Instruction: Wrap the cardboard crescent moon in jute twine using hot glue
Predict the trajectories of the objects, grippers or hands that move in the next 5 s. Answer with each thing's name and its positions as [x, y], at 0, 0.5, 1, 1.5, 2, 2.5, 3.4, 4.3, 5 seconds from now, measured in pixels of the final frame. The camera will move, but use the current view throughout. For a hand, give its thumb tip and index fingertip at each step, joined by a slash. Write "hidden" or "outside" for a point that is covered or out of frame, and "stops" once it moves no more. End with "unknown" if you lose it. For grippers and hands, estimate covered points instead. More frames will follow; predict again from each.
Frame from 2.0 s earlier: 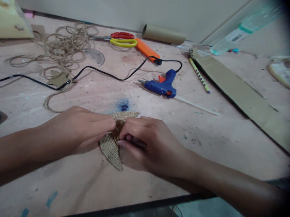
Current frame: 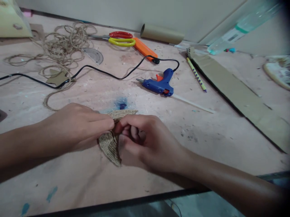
twine-wrapped cardboard crescent moon: [109, 139] [108, 139] [108, 140] [108, 139] [108, 139] [110, 135] [116, 138] [107, 146] [108, 146]
jute twine strand: [46, 102] [46, 102] [47, 102] [46, 102] [46, 103] [46, 101] [52, 98] [85, 129] [85, 129]
left hand: [109, 129]/[101, 135] [108, 131]/[99, 136] [109, 127]/[99, 136] [107, 127]/[101, 135] [108, 127]/[103, 136] [105, 124]/[105, 121] [103, 132]/[102, 132] [99, 111]/[106, 113] [83, 77]/[71, 95]
right hand: [123, 137]/[115, 138] [118, 136]/[115, 141] [118, 135]/[116, 138] [121, 138]/[118, 141] [123, 137]/[120, 141] [113, 164]/[114, 158] [126, 161]/[138, 160] [131, 160]/[132, 159] [131, 161]/[137, 157]

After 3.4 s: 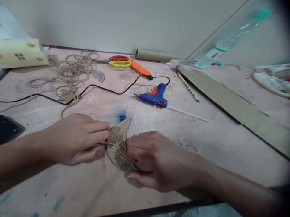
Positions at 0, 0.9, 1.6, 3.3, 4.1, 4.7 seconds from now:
twine-wrapped cardboard crescent moon: [117, 148] [109, 156] stops
jute twine strand: [63, 113] [90, 140] stops
left hand: [106, 143]/[104, 143] [102, 123]/[108, 125] [90, 97]/[80, 110] [101, 112]/[94, 106] [103, 123]/[109, 126] [102, 118]/[109, 116]
right hand: [127, 171]/[138, 170] [132, 170]/[133, 169] [132, 171]/[138, 167] [132, 171]/[139, 170] [127, 167]/[123, 160] [126, 169]/[120, 158]

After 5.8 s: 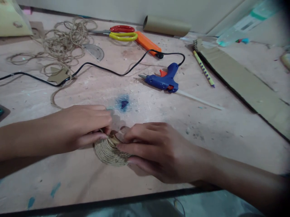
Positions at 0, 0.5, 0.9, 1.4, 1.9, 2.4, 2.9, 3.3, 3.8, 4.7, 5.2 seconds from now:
twine-wrapped cardboard crescent moon: [109, 149] [109, 150] [108, 150] [106, 148] [108, 150] [106, 148] [105, 145] [106, 145] [105, 151] [113, 154] [116, 154]
jute twine strand: [54, 99] [54, 99] [53, 99] [54, 99] [54, 99] [53, 99] [89, 117] [53, 99] stops
left hand: [110, 132]/[101, 138] [112, 136]/[99, 140] [111, 135]/[99, 140] [110, 126]/[99, 134] [107, 137]/[107, 145] [113, 126]/[102, 135] [98, 95]/[85, 113] [89, 63]/[77, 82] unknown
right hand: [129, 155]/[118, 149] [126, 158]/[116, 147] [127, 158]/[115, 149] [126, 156]/[113, 149] [126, 159]/[114, 149] [127, 156]/[113, 150] [126, 158]/[112, 151] [127, 161]/[111, 150] [128, 161]/[113, 152] [127, 154]/[125, 150] [128, 155]/[122, 152]

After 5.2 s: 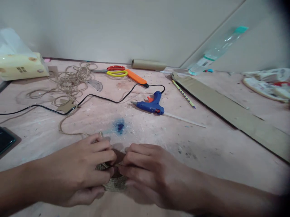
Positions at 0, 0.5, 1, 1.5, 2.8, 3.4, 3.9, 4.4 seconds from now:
twine-wrapped cardboard crescent moon: [114, 178] [112, 175] [109, 164] [108, 162] [113, 160] stops
blue hot glue gun: [152, 107] [152, 107] [152, 107] [151, 113] [172, 111] [162, 113] [162, 114] [175, 125]
left hand: [107, 182]/[104, 184] [103, 177]/[111, 179] [104, 180]/[116, 154] [105, 173]/[115, 162] [108, 176]/[117, 153] [109, 172]/[117, 153] [109, 172]/[117, 153] [110, 170]/[119, 152]
right hand: [125, 178]/[120, 176] [122, 180]/[122, 176] [152, 117]/[143, 118] [157, 112]/[146, 110] [152, 116]/[157, 116] [157, 121]/[155, 120] [154, 118]/[166, 122] [164, 128]/[167, 125]

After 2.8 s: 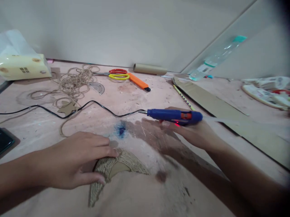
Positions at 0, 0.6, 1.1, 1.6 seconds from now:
blue hot glue gun: [175, 116] [164, 118] [164, 119] [178, 131]
left hand: [108, 183]/[119, 158] [111, 179]/[118, 158] [110, 179]/[119, 158] [111, 177]/[120, 158]
right hand: [155, 121]/[159, 121] [159, 126]/[157, 124] [156, 123]/[168, 127] [166, 134]/[169, 130]

